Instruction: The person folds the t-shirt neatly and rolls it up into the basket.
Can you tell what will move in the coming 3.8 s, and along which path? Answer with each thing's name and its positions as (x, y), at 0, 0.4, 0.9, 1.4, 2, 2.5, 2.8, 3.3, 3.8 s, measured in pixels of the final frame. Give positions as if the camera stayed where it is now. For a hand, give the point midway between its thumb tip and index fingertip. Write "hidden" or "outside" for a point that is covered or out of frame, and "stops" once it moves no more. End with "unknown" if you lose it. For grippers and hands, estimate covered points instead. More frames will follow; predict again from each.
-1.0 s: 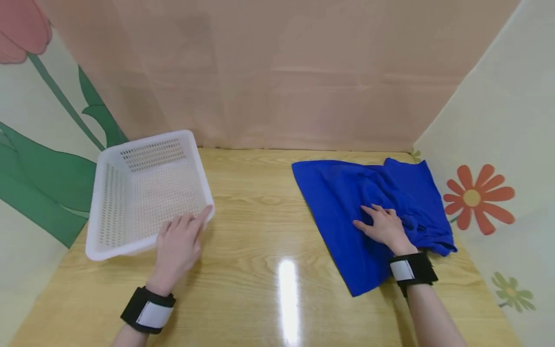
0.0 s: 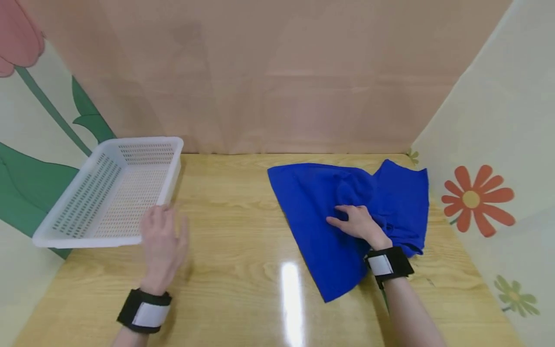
blue t-shirt: (347, 218) (319, 211) (302, 204) (299, 205) (294, 204) (294, 197) (297, 196) (297, 195) (291, 198)
left hand: (201, 209) (298, 235) (243, 207) (257, 225) (243, 224) (232, 211) (232, 200) (213, 178) unknown
right hand: (346, 212) (316, 200) (362, 196) (379, 224) (378, 224) (393, 191) (396, 185) (416, 177) (464, 138)

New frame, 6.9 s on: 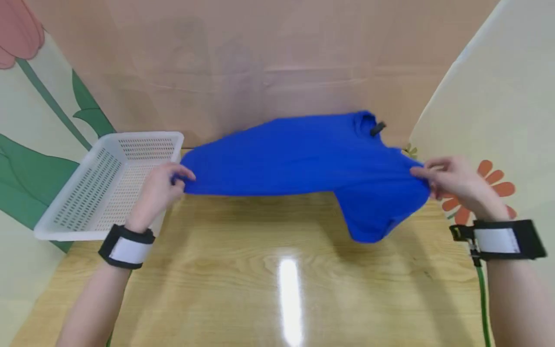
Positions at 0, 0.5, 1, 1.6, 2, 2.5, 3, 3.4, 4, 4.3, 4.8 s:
blue t-shirt: (314, 164) (303, 232) (303, 232) (304, 237) (302, 242) (301, 241) (299, 241) (301, 241) (304, 235) (302, 239) (301, 239)
left hand: (201, 181) (240, 213) (240, 191) (238, 190) (240, 174) (239, 172) (239, 173) (239, 174) (238, 175) (240, 175) (258, 184)
right hand: (430, 176) (402, 216) (365, 190) (376, 205) (386, 173) (373, 157) (370, 165) (369, 166) (375, 137) (376, 155) (351, 174)

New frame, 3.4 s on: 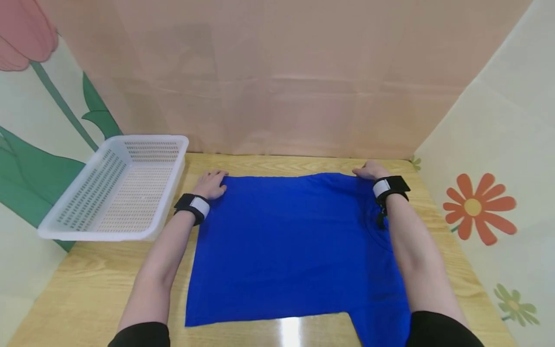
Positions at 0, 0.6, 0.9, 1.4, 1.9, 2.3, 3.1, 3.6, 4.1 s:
blue t-shirt: (300, 249) (303, 242) (301, 246) (300, 247) (297, 241) (297, 236) (299, 231) stops
left hand: (241, 179) (240, 180) (242, 180) (259, 190) (256, 188) (256, 183) (257, 196) (244, 244) (218, 281)
right hand: (371, 176) (377, 148) (378, 165) (352, 184) (347, 189) unknown

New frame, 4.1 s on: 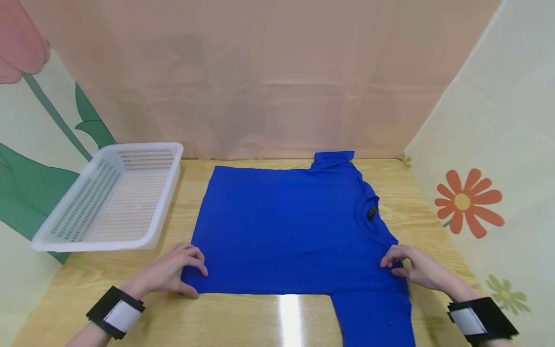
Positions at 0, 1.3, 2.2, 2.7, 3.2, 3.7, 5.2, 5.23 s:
blue t-shirt: (297, 233) (297, 233) (298, 234) (298, 235) (298, 235) (299, 235) (298, 216) (298, 216)
left hand: (216, 286) (210, 267) (207, 278) (203, 287) (198, 279) (196, 269) (205, 222) (206, 222)
right hand: (401, 269) (413, 288) (414, 285) (418, 291) (422, 289) (426, 282) (413, 234) (413, 234)

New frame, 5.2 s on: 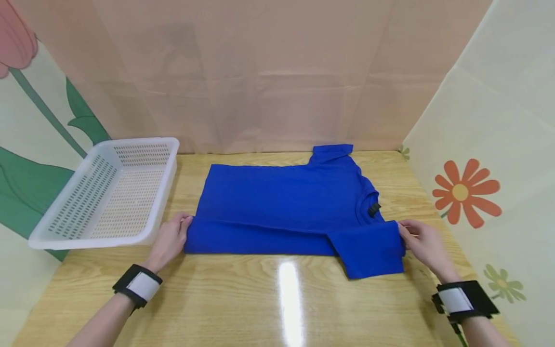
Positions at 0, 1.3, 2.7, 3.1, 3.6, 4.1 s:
left hand: (204, 218) (211, 218) (230, 239) (231, 238) (231, 238) (241, 231)
right hand: (411, 226) (404, 227) (406, 259) (395, 212) (377, 191) (379, 217)

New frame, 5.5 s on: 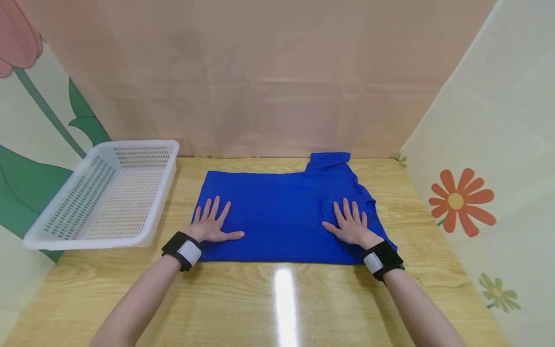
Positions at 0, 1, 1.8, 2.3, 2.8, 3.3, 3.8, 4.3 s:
blue t-shirt: (294, 216) (295, 228) stops
left hand: (249, 218) (248, 231) (229, 189) (221, 188) (223, 183) stops
right hand: (345, 213) (347, 223) (368, 190) (375, 190) (372, 184) (371, 179) stops

